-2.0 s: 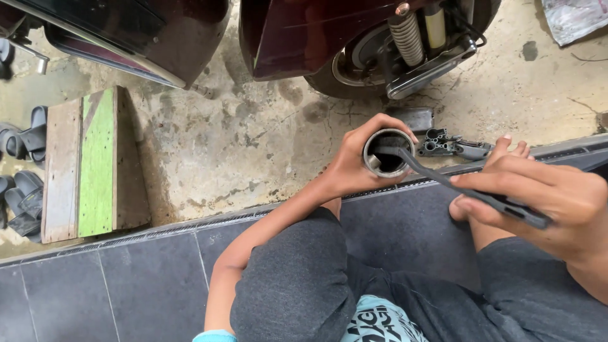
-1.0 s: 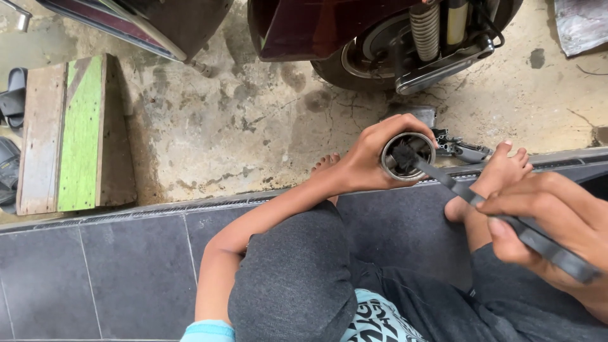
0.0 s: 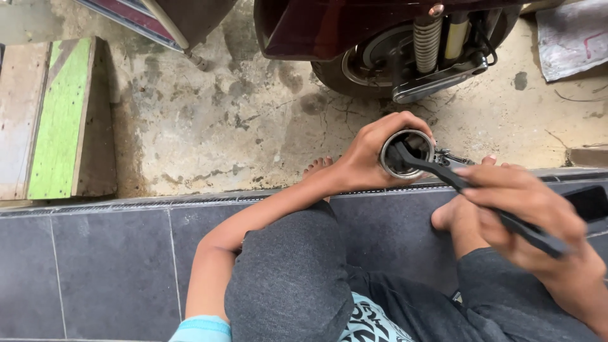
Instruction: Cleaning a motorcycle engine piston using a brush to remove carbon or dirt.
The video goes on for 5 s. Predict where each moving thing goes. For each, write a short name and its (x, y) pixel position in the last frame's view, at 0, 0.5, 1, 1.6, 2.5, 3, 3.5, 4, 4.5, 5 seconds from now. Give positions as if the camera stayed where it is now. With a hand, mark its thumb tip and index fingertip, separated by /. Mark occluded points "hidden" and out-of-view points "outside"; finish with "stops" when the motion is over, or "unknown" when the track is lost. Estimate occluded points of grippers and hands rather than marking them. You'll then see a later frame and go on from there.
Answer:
black long-handled cleaning brush: (467, 189) (461, 172) (455, 177) (434, 167) (429, 187) (431, 187) (436, 176) (468, 171) (458, 160) (461, 151)
right hand: (463, 214)/(462, 191) (468, 183)/(471, 170) (454, 191)/(455, 174) (432, 178)/(433, 165) (434, 206)/(424, 186) (436, 203)/(428, 184) (424, 182)/(429, 169) (456, 178)/(465, 163) (446, 161)/(447, 147) (447, 146)/(449, 142)

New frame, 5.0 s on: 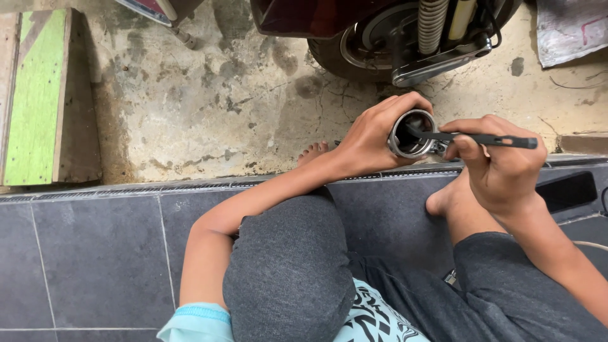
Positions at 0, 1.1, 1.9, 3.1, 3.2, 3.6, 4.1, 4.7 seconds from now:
silver metal engine piston: (413, 134) (400, 121) (407, 137) (393, 107) (392, 106) (389, 104) (382, 95) (383, 93)
black long-handled cleaning brush: (462, 139) (524, 149) (522, 160) (481, 138) (477, 140) (457, 155) (489, 118) (494, 120)
left hand: (422, 154)/(427, 113) (414, 145)/(415, 100) (424, 152)/(431, 114) (416, 133)/(384, 91) (416, 128)/(386, 86) (414, 128)/(394, 93) (415, 123)/(385, 77) (414, 117)/(381, 73)
right hand: (449, 133)/(449, 129) (574, 185)/(568, 173) (566, 176)/(551, 159) (516, 151)/(518, 141) (503, 157)/(513, 144) (462, 170)/(477, 164) (562, 121)/(539, 115) (522, 123)/(533, 122)

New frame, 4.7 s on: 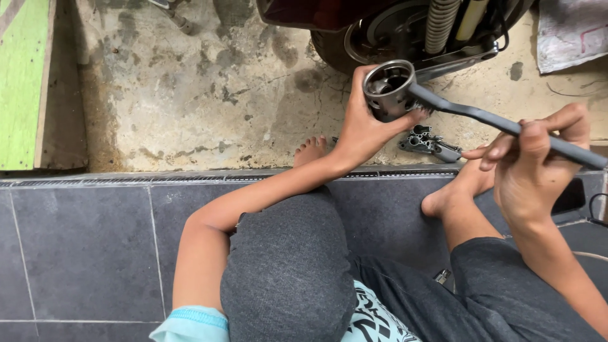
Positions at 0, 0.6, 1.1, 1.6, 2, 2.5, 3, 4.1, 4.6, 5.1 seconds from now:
silver metal engine piston: (390, 91) (384, 90) (383, 89) (383, 94) (385, 97) (389, 102) (395, 103) (405, 109) (400, 107) (409, 117)
black long-handled cleaning brush: (503, 125) (488, 135) (485, 139) (485, 145) (486, 153) (487, 155) (469, 158) (481, 161) (480, 153) (515, 145)
left hand: (421, 118)/(389, 70) (410, 114)/(378, 69) (405, 115)/(376, 69) (402, 120)/(379, 73) (406, 124)/(384, 76) (405, 132)/(392, 83) (419, 139)/(396, 82) (424, 146)/(408, 87) (425, 143)/(406, 90) (424, 149)/(411, 104)
right hand: (534, 130)/(543, 130) (507, 132)/(530, 143) (499, 136)/(523, 151) (495, 141)/(522, 162) (492, 145)/(524, 174) (488, 147)/(513, 172) (468, 152)/(484, 178) (479, 148)/(501, 181) (464, 171)/(493, 136) (490, 139)/(491, 132)

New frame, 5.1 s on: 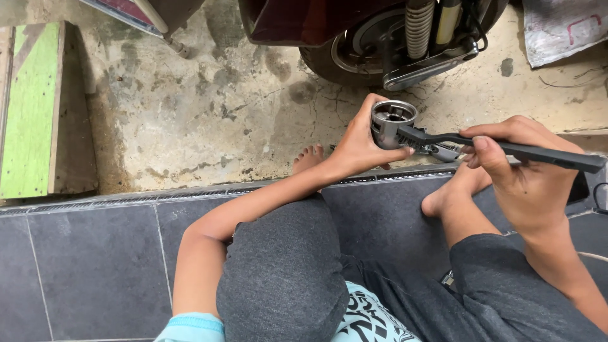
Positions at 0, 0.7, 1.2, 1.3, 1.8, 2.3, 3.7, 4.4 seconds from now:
silver metal engine piston: (393, 124) (394, 122) (390, 120) (390, 119) (386, 116) (379, 111) (375, 110) (386, 113)
black long-handled cleaning brush: (492, 145) (488, 154) (487, 151) (483, 163) (434, 189) (466, 166) (456, 149) (468, 152)
left hand: (409, 153)/(394, 112) (410, 152)/(395, 105) (407, 148)/(389, 100) (405, 148)/(387, 100) (397, 143)/(380, 97) (396, 139)/(377, 90) (390, 135)/(367, 94) (404, 142)/(380, 100)
right hand: (468, 141)/(469, 134) (468, 137)/(493, 148) (478, 135)/(496, 140) (467, 144)/(483, 151) (417, 168)/(427, 169) (444, 149)/(452, 157) (429, 135)/(434, 144) (440, 145)/(444, 136)

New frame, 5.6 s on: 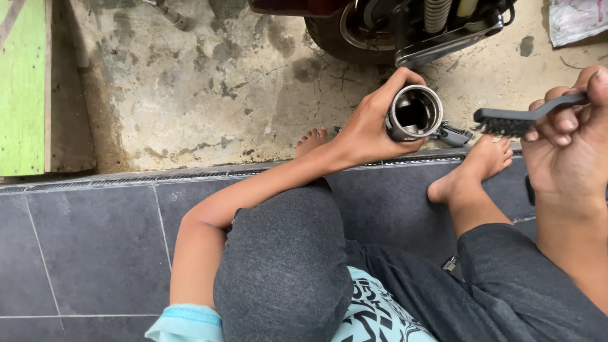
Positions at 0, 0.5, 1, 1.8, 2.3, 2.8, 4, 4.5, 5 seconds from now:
silver metal engine piston: (414, 113) (412, 113) (414, 117) (413, 114) (409, 125) (415, 132) (412, 118) (408, 116) (414, 106)
black long-handled cleaning brush: (562, 102) (559, 100) (545, 97) (507, 103) (501, 100) (509, 107) hidden hidden (496, 132)
left hand: (422, 144)/(422, 90) (419, 142)/(420, 89) (438, 151)/(427, 69) (436, 143)/(428, 90) (435, 141)/(429, 106) (438, 154)/(441, 117) (427, 119)/(430, 92) (420, 110)/(424, 93) (421, 125)/(411, 74)
right hand: (602, 78)/(586, 99) (590, 75)/(580, 90) (577, 75)/(563, 91) (531, 80)/(536, 93) (523, 79)/(527, 96) (542, 92)/(553, 65) unknown

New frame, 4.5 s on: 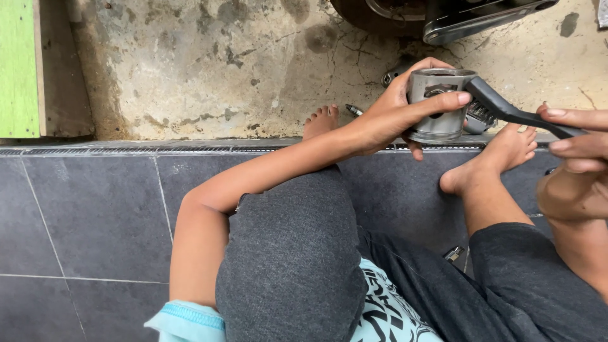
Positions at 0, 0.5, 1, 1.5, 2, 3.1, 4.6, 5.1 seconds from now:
silver metal engine piston: (440, 105) (446, 93) (448, 91) (465, 101) (465, 118) (449, 106) outside (371, 209)
black long-handled cleaning brush: hidden (541, 128) (496, 153) (573, 72) (562, 92) (544, 115) hidden outside
left hand: (457, 98)/(461, 77) (453, 115)/(446, 54) (459, 118)/(437, 58) (467, 126)/(462, 66) (464, 144)/(473, 80) (448, 86)/(464, 82) unknown

